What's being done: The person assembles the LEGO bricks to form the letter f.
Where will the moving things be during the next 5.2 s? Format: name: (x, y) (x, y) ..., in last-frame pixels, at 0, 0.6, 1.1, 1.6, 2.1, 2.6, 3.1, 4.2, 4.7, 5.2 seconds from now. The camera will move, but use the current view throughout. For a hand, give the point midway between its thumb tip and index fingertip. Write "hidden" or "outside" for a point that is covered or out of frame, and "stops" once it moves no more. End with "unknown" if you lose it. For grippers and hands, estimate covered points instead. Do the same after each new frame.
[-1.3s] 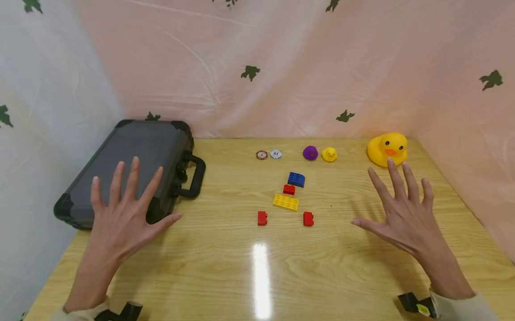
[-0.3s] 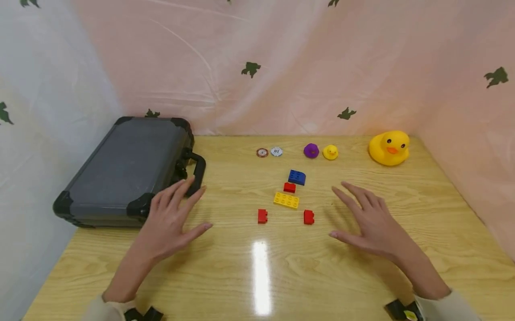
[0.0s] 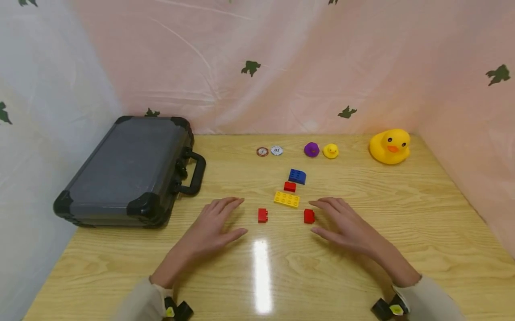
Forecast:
small red LEGO brick: (263, 215) (263, 215) (263, 215) (266, 217) (274, 214) (276, 214) (277, 215) hidden hidden hidden
small red LEGO brick: (309, 216) (309, 216) (309, 216) (308, 217) (303, 217) (295, 217) (285, 215) (278, 211) stops
left hand: (244, 213) (261, 214) (266, 216) (270, 216) (278, 215) stops
right hand: (312, 216) (309, 217) (309, 218) (306, 220) (303, 220) (294, 219) (282, 217) (276, 215) stops

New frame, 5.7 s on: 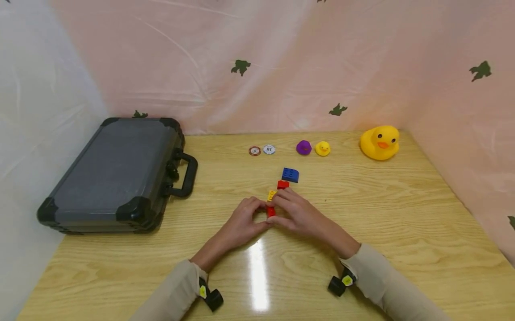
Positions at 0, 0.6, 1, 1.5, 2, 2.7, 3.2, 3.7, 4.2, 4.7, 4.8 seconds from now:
flat yellow LEGO plate: (271, 195) (271, 195) (271, 195) (271, 195) (271, 195) (271, 195) (283, 198) (283, 196) (282, 200) (278, 206) (277, 207)
right hand: (268, 215) (268, 215) (268, 215) (272, 212) (288, 202) (287, 201) (287, 200) (288, 198) (288, 201) (284, 207) (283, 208)

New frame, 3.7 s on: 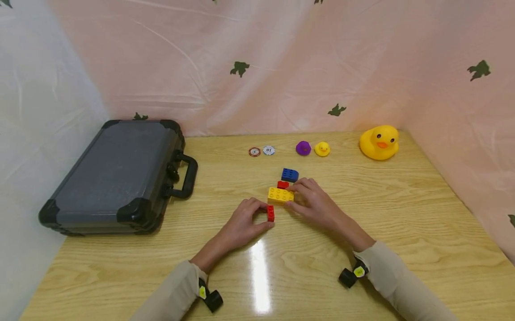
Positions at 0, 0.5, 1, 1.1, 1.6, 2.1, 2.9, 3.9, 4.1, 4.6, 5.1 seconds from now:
flat yellow LEGO plate: (280, 195) (279, 198) (274, 204) (274, 205) (271, 209) stops
right hand: (288, 198) (287, 202) (283, 207) (283, 208) (283, 212) (282, 212) (281, 212) (289, 196) (289, 191) (287, 187) (285, 187)

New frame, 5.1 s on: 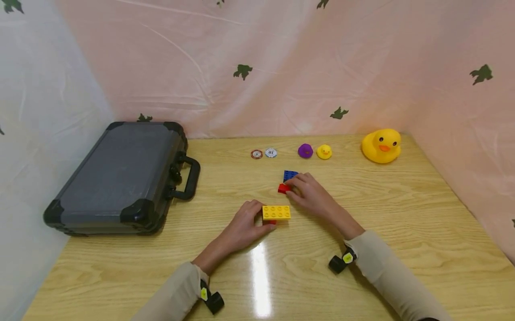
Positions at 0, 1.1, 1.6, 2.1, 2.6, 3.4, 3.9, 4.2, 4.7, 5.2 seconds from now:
small red LEGO brick: (283, 188) (284, 191) (288, 187) (287, 192) (279, 204) (274, 208) stops
right hand: (287, 190) (283, 192) (287, 190) (285, 195) (279, 207) (274, 209) stops

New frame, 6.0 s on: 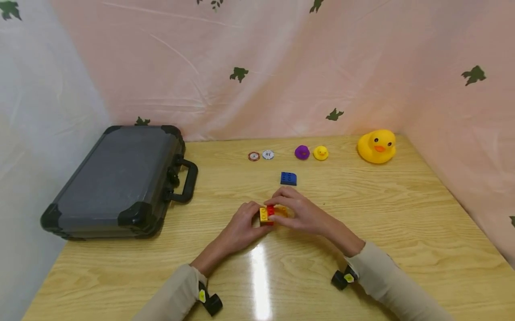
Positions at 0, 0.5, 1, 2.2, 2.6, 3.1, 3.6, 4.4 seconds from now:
curved blue LEGO brick: (289, 178) (289, 178) (289, 178) (288, 178) (289, 178) (290, 178) (289, 182) (281, 192)
right hand: (269, 212) (275, 202) (290, 182) (290, 178) (290, 178) (291, 178) (291, 183) (283, 195)

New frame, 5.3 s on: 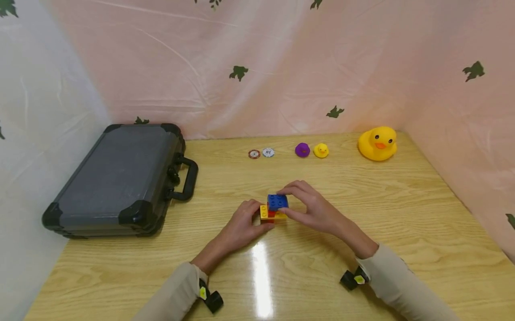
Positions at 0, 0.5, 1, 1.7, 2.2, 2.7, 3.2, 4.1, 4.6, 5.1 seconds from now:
small red LEGO brick: hidden hidden hidden hidden hidden hidden hidden (270, 221) (270, 218) (270, 208)
small red LEGO brick: (271, 214) (271, 215) (271, 215) (271, 216) (271, 216) (271, 216) (271, 215) (271, 215) (271, 210) (270, 197)
flat yellow LEGO plate: (274, 216) (274, 217) (274, 217) (275, 218) (275, 217) (275, 217) (275, 217) (275, 217) (275, 211) (274, 201)
curved blue LEGO brick: (278, 202) (277, 204) (277, 204) (278, 205) (277, 205) (278, 205) (278, 206) (278, 205) (277, 200) (276, 187)
left hand: (273, 217) (272, 217) (273, 217) (273, 217) (272, 217) (272, 218) (272, 219) (262, 213) (262, 210) (263, 200)
right hand: (281, 204) (280, 206) (279, 206) (278, 207) (284, 206) (287, 211) (286, 213) (286, 213) (286, 211) (285, 201)

